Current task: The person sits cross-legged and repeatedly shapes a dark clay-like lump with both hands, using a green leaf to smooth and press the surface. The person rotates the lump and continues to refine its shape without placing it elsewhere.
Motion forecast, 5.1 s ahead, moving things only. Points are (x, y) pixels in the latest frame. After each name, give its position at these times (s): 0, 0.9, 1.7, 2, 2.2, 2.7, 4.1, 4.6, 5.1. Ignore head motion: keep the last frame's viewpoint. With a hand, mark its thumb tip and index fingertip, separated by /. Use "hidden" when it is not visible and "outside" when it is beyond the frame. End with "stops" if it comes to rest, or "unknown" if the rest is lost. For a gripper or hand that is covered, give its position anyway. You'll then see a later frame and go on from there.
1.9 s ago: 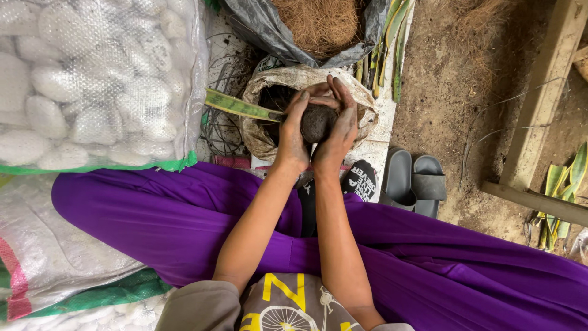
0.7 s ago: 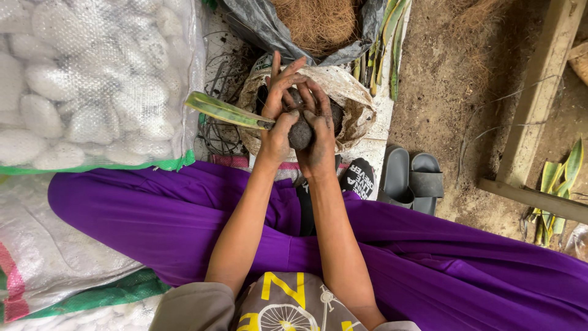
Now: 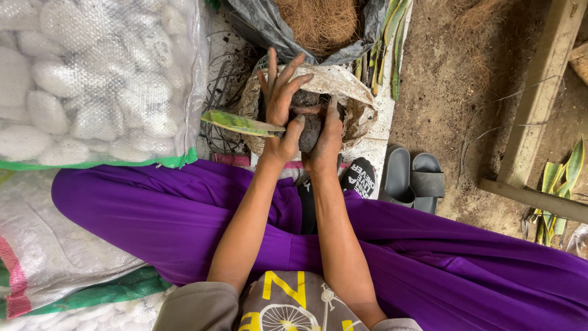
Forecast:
dark soil ball with green leaf cutting: (307, 131) (306, 122) (308, 116) (317, 121) (321, 120) (316, 124) (309, 125) (304, 122) (309, 122)
left hand: (301, 114)/(309, 80) (312, 106)/(318, 102) (306, 93)/(302, 80) (314, 98)/(322, 96) (320, 102)/(325, 102) (313, 107)/(317, 85) (302, 105)/(298, 75) (301, 99)/(310, 90) (301, 103)/(302, 82)
right hand: (337, 103)/(306, 110) (330, 101)/(331, 74) (342, 98)/(318, 96) (360, 101)/(331, 78) (360, 99)/(345, 76) (339, 97)/(314, 91) (321, 99)/(309, 104) (328, 100)/(325, 80) (337, 95)/(307, 89)

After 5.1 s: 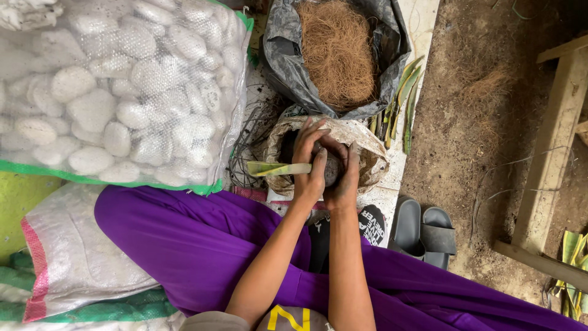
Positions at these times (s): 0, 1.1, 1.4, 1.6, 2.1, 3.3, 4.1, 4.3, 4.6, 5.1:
left hand: (322, 151)/(325, 133) (324, 155)/(334, 150) (313, 158)/(317, 134) (315, 147)/(318, 128) (323, 154)/(330, 143) (319, 148)/(330, 139) (315, 140)/(320, 127) (318, 145)/(334, 142) (322, 152)/(332, 158) (317, 153)/(320, 131)
right hand: (355, 147)/(328, 139) (357, 147)/(342, 133) (333, 153)/(324, 153) (341, 152)/(328, 152) (351, 148)/(350, 136) (352, 157)/(355, 125) (346, 154)/(331, 148) (342, 151)/(347, 129) (341, 148)/(345, 130) (333, 154)/(323, 157)

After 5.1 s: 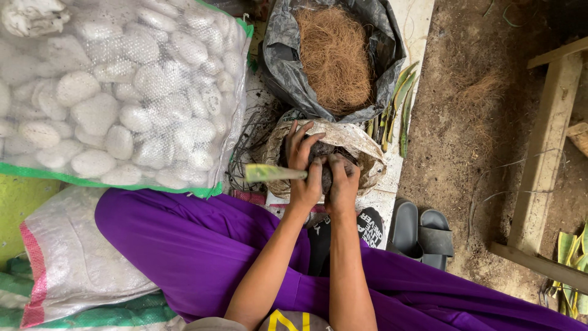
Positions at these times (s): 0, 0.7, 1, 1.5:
left hand: (317, 157)/(320, 135) (320, 155)/(333, 153) (309, 158)/(315, 137) (307, 144)/(322, 138)
right hand: (332, 158)/(322, 161) (342, 153)/(347, 136) (336, 152)/(317, 152) (336, 155)/(330, 139)

